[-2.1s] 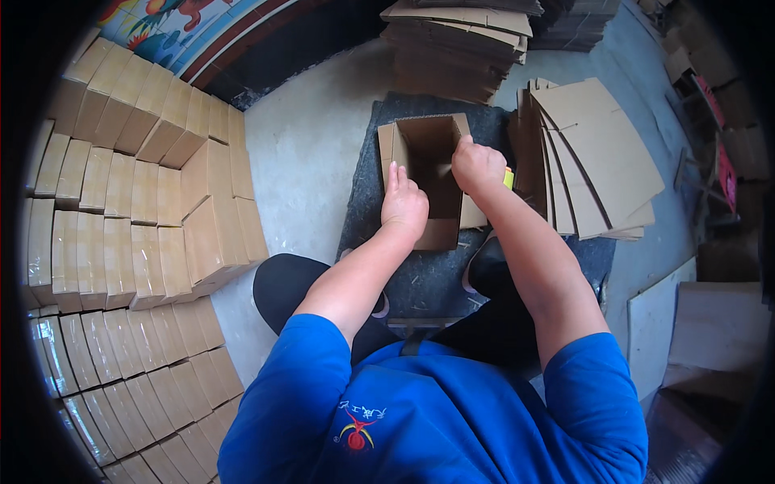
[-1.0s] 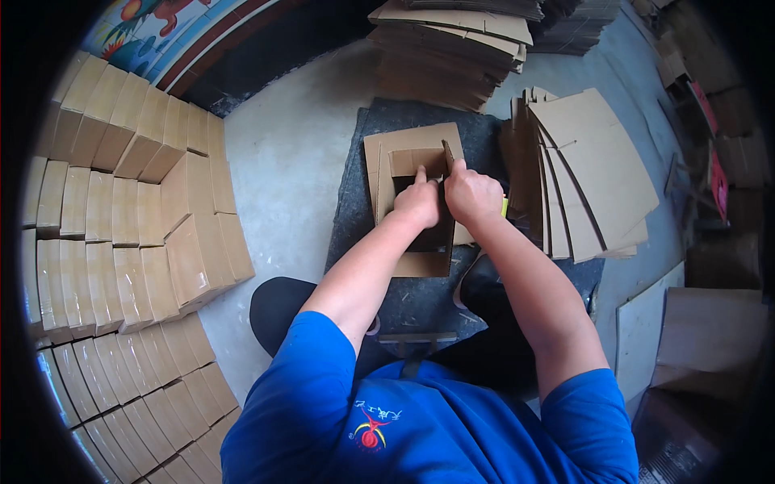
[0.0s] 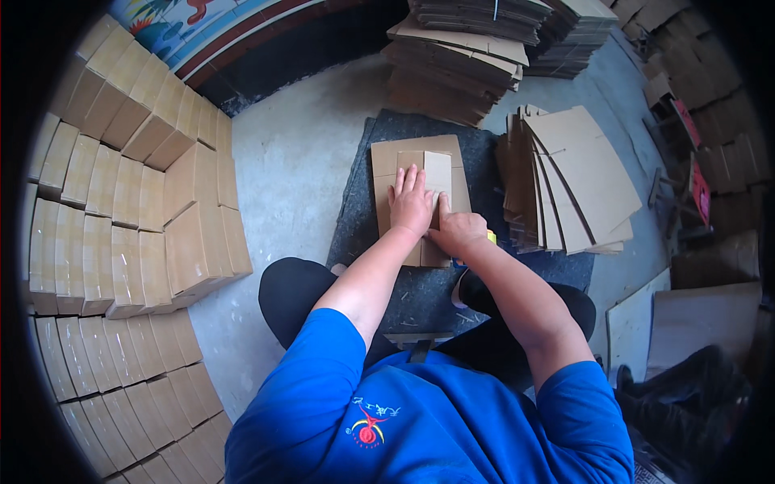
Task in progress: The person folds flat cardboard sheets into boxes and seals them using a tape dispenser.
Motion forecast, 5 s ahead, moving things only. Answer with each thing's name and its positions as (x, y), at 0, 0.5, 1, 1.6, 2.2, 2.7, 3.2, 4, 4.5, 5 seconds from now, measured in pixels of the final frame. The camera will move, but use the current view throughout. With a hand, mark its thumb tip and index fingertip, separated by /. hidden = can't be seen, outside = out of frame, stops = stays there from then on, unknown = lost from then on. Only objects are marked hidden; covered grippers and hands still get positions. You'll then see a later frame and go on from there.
brown cardboard box: (423, 206) (423, 206) (423, 209) (422, 201) (413, 190) (413, 190) (413, 190) (422, 191) (422, 198) (422, 198)
blue and orange tape dispenser: (484, 241) (485, 255) (466, 258) (483, 183) (510, 168) (462, 169) (473, 174) (477, 178) (490, 175) (473, 179)
left hand: (429, 193)/(421, 172) (430, 195)/(423, 172) (430, 231)/(426, 205) (415, 232)/(411, 235) (441, 161)/(451, 178) (425, 161)/(433, 161) (379, 167)/(380, 173) (402, 157)/(399, 151) (433, 165)/(425, 166) (431, 164)/(422, 165)
right hand: (426, 234)/(446, 196) (426, 265)/(443, 220) (451, 244)/(460, 222) (487, 172)/(501, 154) (539, 153)/(530, 156) (481, 157)/(484, 156) (484, 163)/(493, 162) (488, 168)/(496, 173) (498, 168)/(512, 171) (475, 175)/(490, 171)

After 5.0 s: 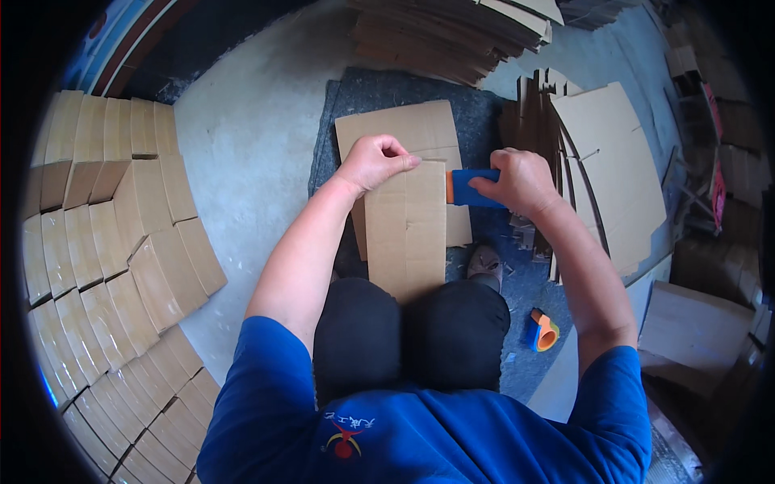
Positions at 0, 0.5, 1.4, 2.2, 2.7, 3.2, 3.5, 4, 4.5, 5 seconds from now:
brown cardboard box: (407, 227) (391, 229) (411, 234) (411, 234) (411, 234) (411, 232) (409, 232) (407, 241) (403, 249) (396, 236)
blue and orange tape dispenser: (477, 188) (475, 205) (533, 313) (459, 287) (458, 283) (455, 281) (452, 284) (517, 283) (459, 286) (476, 277)
left hand: (418, 163)/(406, 163) (348, 175)/(345, 176) (396, 317)/(485, 319) (365, 258)/(362, 261) (376, 250)/(376, 243) (408, 297)/(416, 249) (432, 298)/(416, 247) (430, 302)/(412, 247) (415, 285)/(393, 245) (405, 261)/(381, 227)
right hand: (480, 184)/(501, 175) (442, 199)/(438, 187) (570, 333)/(571, 304) (471, 289)/(481, 275) (471, 287)/(481, 269) (467, 284)/(476, 266) (464, 288)/(471, 270) (524, 286)/(538, 275) (461, 282)/(473, 275) (445, 270)/(441, 249)

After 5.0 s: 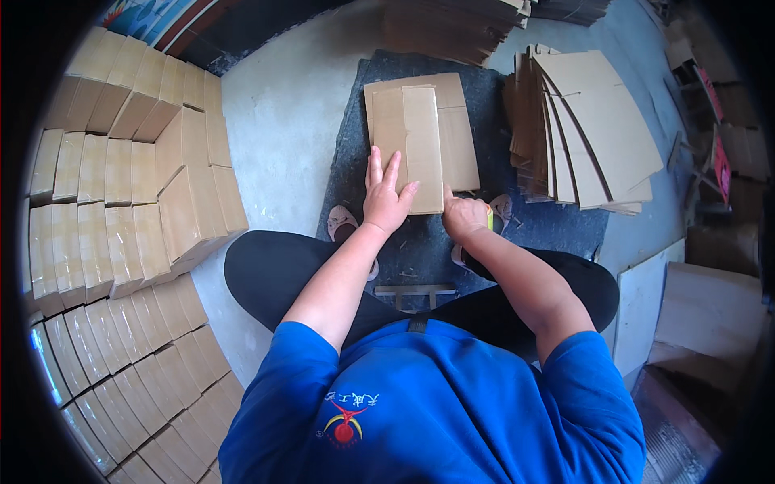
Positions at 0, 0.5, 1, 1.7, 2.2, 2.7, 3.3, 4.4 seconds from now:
brown cardboard box: (407, 149) (413, 151) (423, 146) (419, 143) (419, 143) (419, 143) (419, 143) (418, 150)
blue and orange tape dispenser: (483, 219) (486, 241) (478, 237) (514, 159) (487, 168) (485, 175) (440, 155) (430, 149)
left hand: (415, 186)/(396, 153) (373, 147)/(356, 157) (382, 106)/(366, 105) (342, 136)/(339, 143) (392, 140)/(436, 155) (417, 165)/(435, 168) (375, 148)/(381, 151) (358, 147)/(359, 155)
right hand: (453, 210)/(450, 192) (448, 241)/(448, 237) (463, 220)/(473, 204) (524, 160)/(523, 145) (503, 166)/(497, 151) (494, 174)/(487, 160) (432, 137)/(448, 134) (365, 128)/(383, 111)

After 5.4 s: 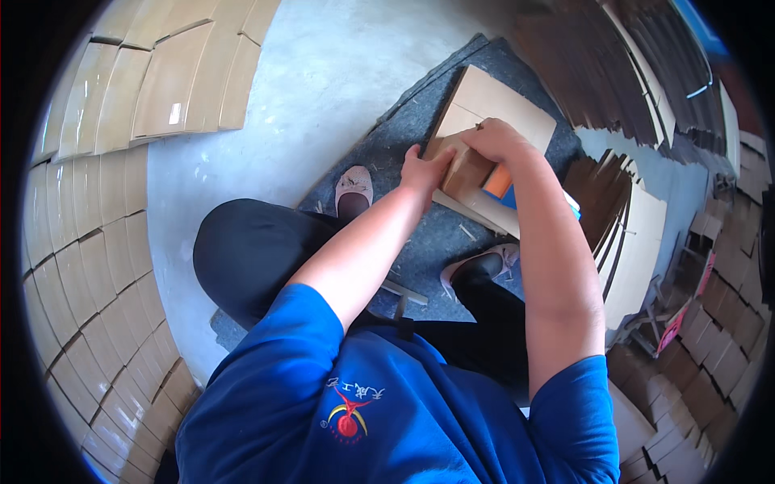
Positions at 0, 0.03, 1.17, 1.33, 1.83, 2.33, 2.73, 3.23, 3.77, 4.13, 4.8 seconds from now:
brown cardboard box: (496, 188) (498, 186) (506, 186) (513, 191) (506, 188) (503, 189) (504, 192) (504, 188) (499, 186) stops
blue and orange tape dispenser: (509, 191) (509, 191) (509, 191) (509, 191) (513, 188) (567, 229) (571, 236) (565, 232) (579, 259) (537, 230) (524, 241)
left hand: (448, 149)/(429, 151) (444, 148)/(421, 150) (481, 154)/(452, 135) (482, 150)/(451, 136) (475, 134)/(437, 110) (467, 131)/(451, 137) (474, 138)/(450, 108) (549, 247)/(569, 195) (532, 237)/(555, 189) (533, 225)/(551, 192) (532, 207)/(544, 194)
right hand: (461, 135)/(478, 142) (461, 135)/(478, 141) (487, 113)/(487, 121) (548, 110)/(545, 117) (532, 201)/(543, 192) (586, 240)/(595, 241) (586, 248)/(591, 247) (583, 247)/(588, 246) (596, 269)/(599, 273) (550, 238)/(562, 242) (543, 232)/(544, 241)

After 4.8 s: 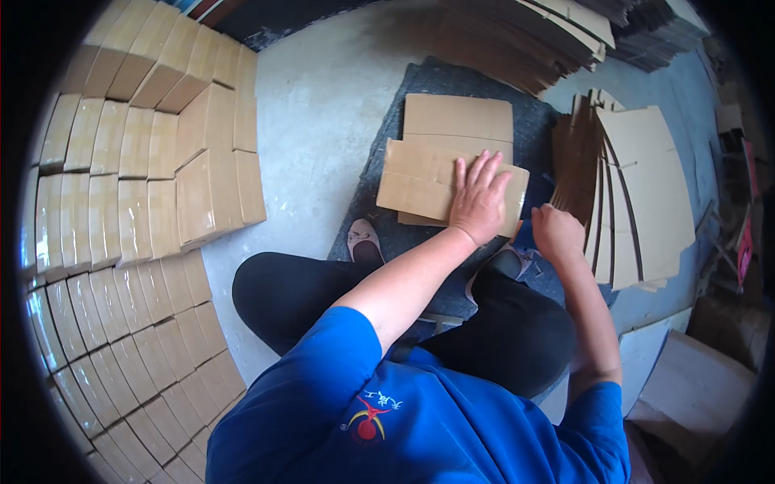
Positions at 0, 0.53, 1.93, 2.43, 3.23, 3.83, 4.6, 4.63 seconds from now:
brown cardboard box: (451, 185) (452, 187) (201, 125) (202, 109) (177, 139) (189, 123) stops
blue and orange tape dispenser: (530, 230) (518, 256) (282, 157) (245, 141) (243, 160) (372, 144) (542, 237) (541, 236)
left hand: (500, 192)/(507, 174) (423, 171)/(391, 167) (219, 173)/(206, 192) (201, 152)/(207, 163) (189, 151)/(200, 169) (201, 151)/(204, 173) (439, 213)/(407, 202) (439, 215)/(407, 204)
right hand: (531, 212)/(541, 220) (512, 205)/(529, 217) (284, 141)/(289, 122) (248, 131)/(243, 126) (250, 151)/(247, 141) (418, 136)/(422, 121) (560, 276)/(568, 241) (559, 279)/(568, 243)

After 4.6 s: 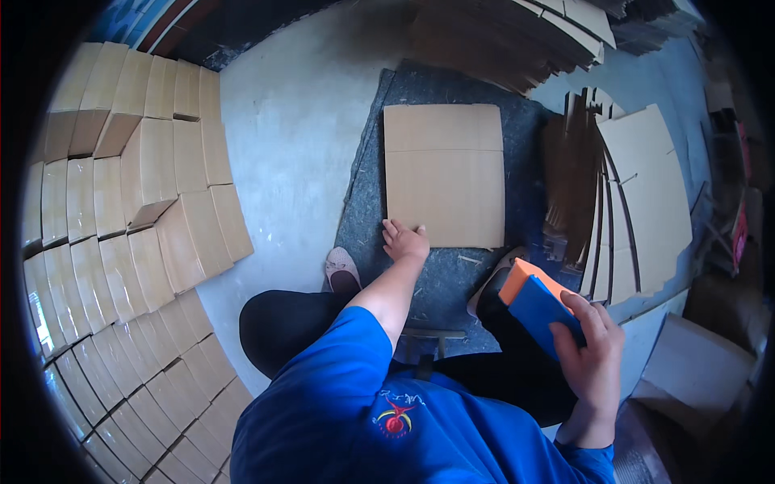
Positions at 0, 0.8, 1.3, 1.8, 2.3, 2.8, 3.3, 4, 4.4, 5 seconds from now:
blue and orange tape dispenser: (541, 305) (540, 325) (489, 264) (503, 260) (509, 215) (531, 213) (532, 215) (533, 215) (524, 205) (513, 260)
brown cardboard box blank: (444, 175) (453, 162) (450, 213) (459, 219) (447, 206) (443, 194) (444, 202) (442, 212) stops
left hand: (427, 230)/(392, 222) (435, 216)/(429, 207) (454, 301)/(443, 266) (455, 247)/(451, 229) (388, 261)/(377, 224) (430, 229)/(425, 211) (465, 169)/(462, 132) (430, 223)/(394, 186) (454, 227)/(428, 185) (448, 215)/(437, 193)
right hand: (558, 326)/(567, 296) (561, 325)/(559, 313) (449, 234)/(477, 229) (468, 233)/(481, 219) (502, 176)/(507, 172) (483, 175)/(495, 176) (482, 176)/(492, 178) (477, 176)/(489, 152) (446, 189)/(466, 155) (459, 284)/(462, 208)

